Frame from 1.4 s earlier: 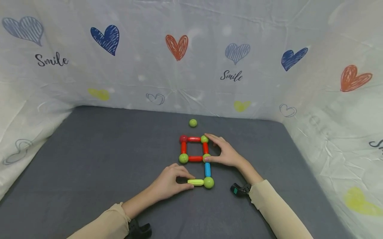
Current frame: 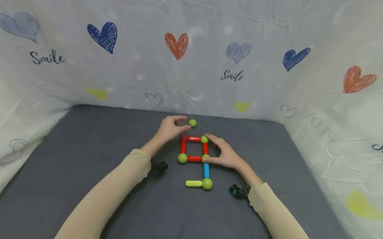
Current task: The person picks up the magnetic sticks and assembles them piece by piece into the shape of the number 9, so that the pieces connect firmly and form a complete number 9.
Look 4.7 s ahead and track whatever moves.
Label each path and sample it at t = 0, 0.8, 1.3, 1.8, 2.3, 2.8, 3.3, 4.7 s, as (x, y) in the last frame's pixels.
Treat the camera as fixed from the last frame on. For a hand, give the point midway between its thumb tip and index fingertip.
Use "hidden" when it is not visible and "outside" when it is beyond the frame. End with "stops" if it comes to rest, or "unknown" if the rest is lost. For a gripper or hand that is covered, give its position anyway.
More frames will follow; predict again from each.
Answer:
green magnetic ball: (193, 123) (201, 127) (202, 130) (197, 123) (183, 161) (180, 180) stops
left hand: (188, 124) (199, 127) (203, 129) (198, 123) (185, 162) (183, 182) stops
right hand: (202, 147) (203, 146) (203, 146) (203, 146) (204, 147) (204, 145) (198, 170) (194, 182)

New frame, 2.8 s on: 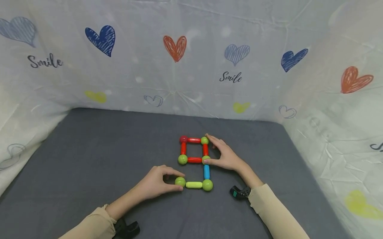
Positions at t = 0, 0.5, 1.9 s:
right hand: (204, 147) (198, 172) (194, 184)

